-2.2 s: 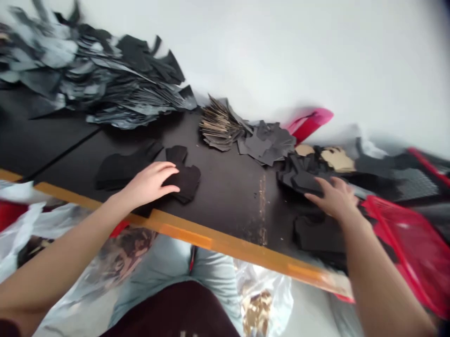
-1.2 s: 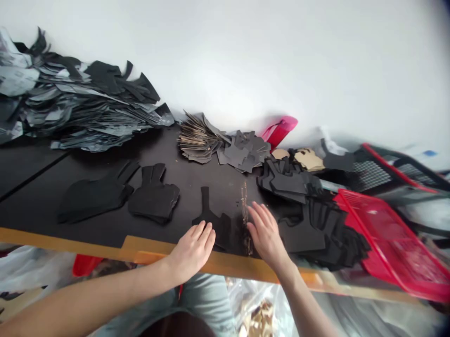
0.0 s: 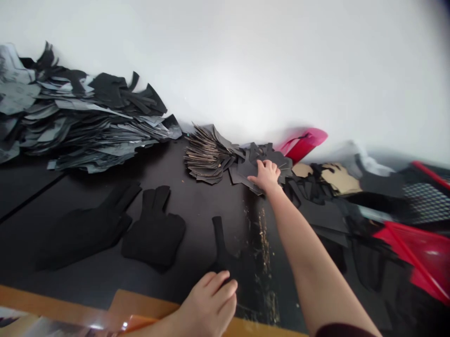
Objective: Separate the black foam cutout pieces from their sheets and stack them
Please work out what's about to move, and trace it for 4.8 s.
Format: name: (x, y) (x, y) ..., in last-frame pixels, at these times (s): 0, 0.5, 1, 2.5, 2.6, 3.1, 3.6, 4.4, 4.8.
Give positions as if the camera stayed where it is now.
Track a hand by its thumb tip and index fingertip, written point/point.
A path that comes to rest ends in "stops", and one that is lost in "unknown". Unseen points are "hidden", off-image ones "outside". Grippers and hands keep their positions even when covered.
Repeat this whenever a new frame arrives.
thin dark grey adhesive cutout: (257, 170) (255, 168) (261, 172) outside (249, 336) outside outside outside hidden
tan backing paper: hidden hidden hidden hidden hidden hidden (240, 329) (250, 333) outside
left hand: (229, 307)/(237, 300) (237, 300)/(232, 288) (235, 299)/(239, 290) (232, 316)/(228, 314) (227, 318)/(225, 323) outside outside outside outside
right hand: (249, 177)/(257, 164) (249, 177)/(258, 162) (273, 169)/(269, 167) (234, 320)/(231, 305) (233, 328)/(230, 312) outside outside/(261, 332) outside unknown

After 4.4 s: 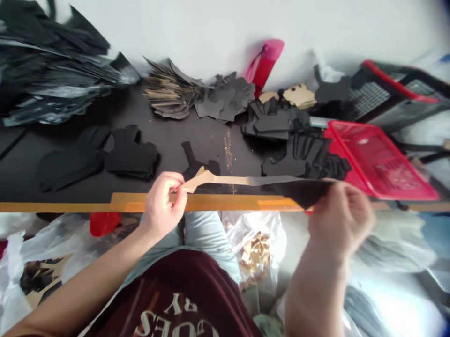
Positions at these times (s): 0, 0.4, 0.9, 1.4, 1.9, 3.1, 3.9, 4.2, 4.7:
thin dark grey adhesive cutout: (304, 191) (442, 260) (229, 204) (200, 175) (203, 170) (203, 170) (203, 172) stops
tan backing paper: (200, 179) (274, 258) hidden hidden hidden hidden hidden hidden hidden
left hand: (185, 192)/(180, 193) (278, 271)/(278, 270) (214, 206)/(210, 199) (185, 179)/(181, 172) (191, 171)/(193, 165) (191, 170)/(194, 165) (190, 170)/(194, 167) (191, 171)/(194, 168) (192, 172)/(191, 162)
right hand: (340, 183)/(334, 185) outside (223, 234)/(220, 227) (219, 183)/(223, 182) (218, 171)/(216, 169) (216, 170)/(215, 171) (214, 171)/(215, 171) (212, 170)/(216, 172) (212, 175)/(219, 172)

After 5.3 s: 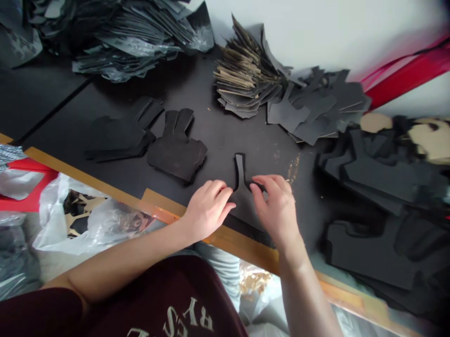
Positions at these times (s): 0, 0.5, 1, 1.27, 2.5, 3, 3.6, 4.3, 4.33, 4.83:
black foam cutout: hidden hidden hidden hidden hidden hidden (247, 203) (246, 239) (243, 238) (249, 242)
thin dark grey adhesive cutout: (243, 206) (246, 202) (245, 203) (245, 203) (244, 203) (245, 204) (246, 207) (246, 245) (243, 244) (249, 247)
left hand: (232, 203)/(231, 197) (231, 203)/(230, 196) (232, 204)/(230, 196) (232, 204)/(230, 197) (232, 203)/(235, 192) (232, 204)/(236, 192) (235, 196)/(231, 197) (234, 220)/(232, 218) (233, 217)/(231, 218) (240, 220)/(241, 207)
right hand: (255, 186)/(254, 180) (240, 170)/(244, 165) (242, 157)/(240, 155) (245, 155)/(242, 156) (241, 156)/(236, 157) (238, 157)/(238, 154) (245, 168)/(251, 155) (271, 195)/(259, 189) (265, 203)/(260, 192) (277, 235)/(279, 218)

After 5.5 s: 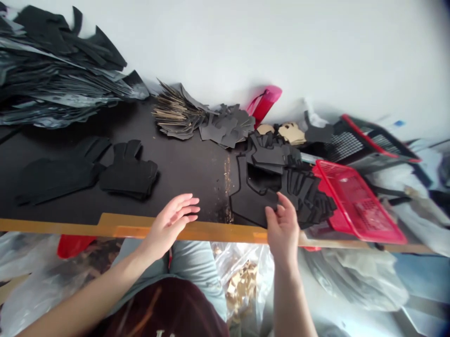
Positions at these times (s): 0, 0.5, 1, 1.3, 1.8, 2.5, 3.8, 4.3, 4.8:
black foam cutout: (252, 200) (268, 155) stops
thin dark grey adhesive cutout: (252, 201) (268, 155) stops
black foam cutout: (129, 177) (129, 177) (132, 176) (135, 174) (125, 154) (186, 185) stops
thin dark grey adhesive cutout: hidden hidden hidden (206, 125) (206, 125) (214, 128) (181, 189) stops
left hand: (190, 214)/(192, 197) (162, 203)/(167, 201) (132, 191)/(130, 172) (128, 192)/(129, 176) (115, 177)/(127, 158) (196, 224)/(206, 213) (179, 198)/(182, 204) (181, 200)/(185, 205) (183, 200)/(185, 203)
right hand: (266, 207)/(274, 195) (282, 151)/(292, 143) (227, 159)/(229, 158) (140, 178)/(145, 168) (148, 162)/(156, 152) (213, 140)/(218, 125) (189, 207)/(180, 201) (192, 209)/(185, 202) (193, 209)/(187, 202)

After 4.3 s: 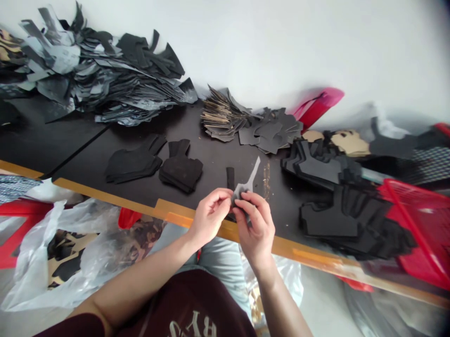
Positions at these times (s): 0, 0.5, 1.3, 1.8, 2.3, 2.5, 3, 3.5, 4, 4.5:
thin dark grey adhesive cutout: (243, 190) (247, 190) (255, 204) (279, 208) (329, 232) outside outside (257, 225) (244, 193) (246, 189)
tan backing paper: hidden hidden (243, 202) (249, 205) (233, 191) (268, 228) (319, 330) hidden hidden hidden
left hand: (231, 200)/(234, 205) (234, 199)/(235, 203) (245, 200)/(242, 202) (239, 197)/(237, 200) (218, 190)/(219, 190) (251, 232)/(253, 238) outside/(337, 327) (231, 219)/(230, 203) (228, 198)/(229, 190) (229, 199)/(236, 194)
right hand: (240, 209)/(236, 202) (241, 210)/(238, 203) (260, 204)/(255, 204) (296, 206)/(290, 210) (354, 222)/(344, 223) outside outside/(379, 323) (269, 240)/(276, 232) (258, 207)/(259, 203) (255, 205)/(254, 202)

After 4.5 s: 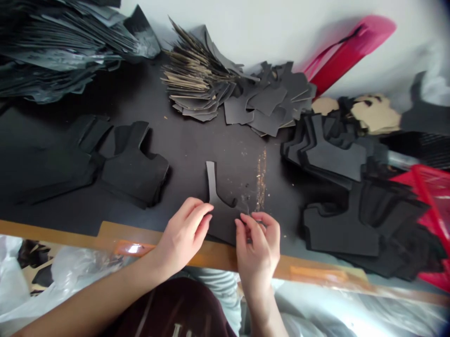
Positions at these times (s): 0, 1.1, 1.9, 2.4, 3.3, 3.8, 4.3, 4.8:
left hand: (206, 216)/(215, 209) (206, 215)/(214, 207) (205, 213)/(213, 207) (207, 212)/(214, 207) (208, 211)/(203, 200) (203, 222)/(202, 209) (202, 220)/(201, 211) (204, 223)/(199, 207)
right hand: (243, 222)/(242, 215) (242, 221)/(241, 213) (236, 219)/(240, 214) (237, 219)/(239, 215) (232, 219)/(241, 216) (229, 208)/(232, 198) (209, 170)/(212, 159) (205, 165)/(216, 161)

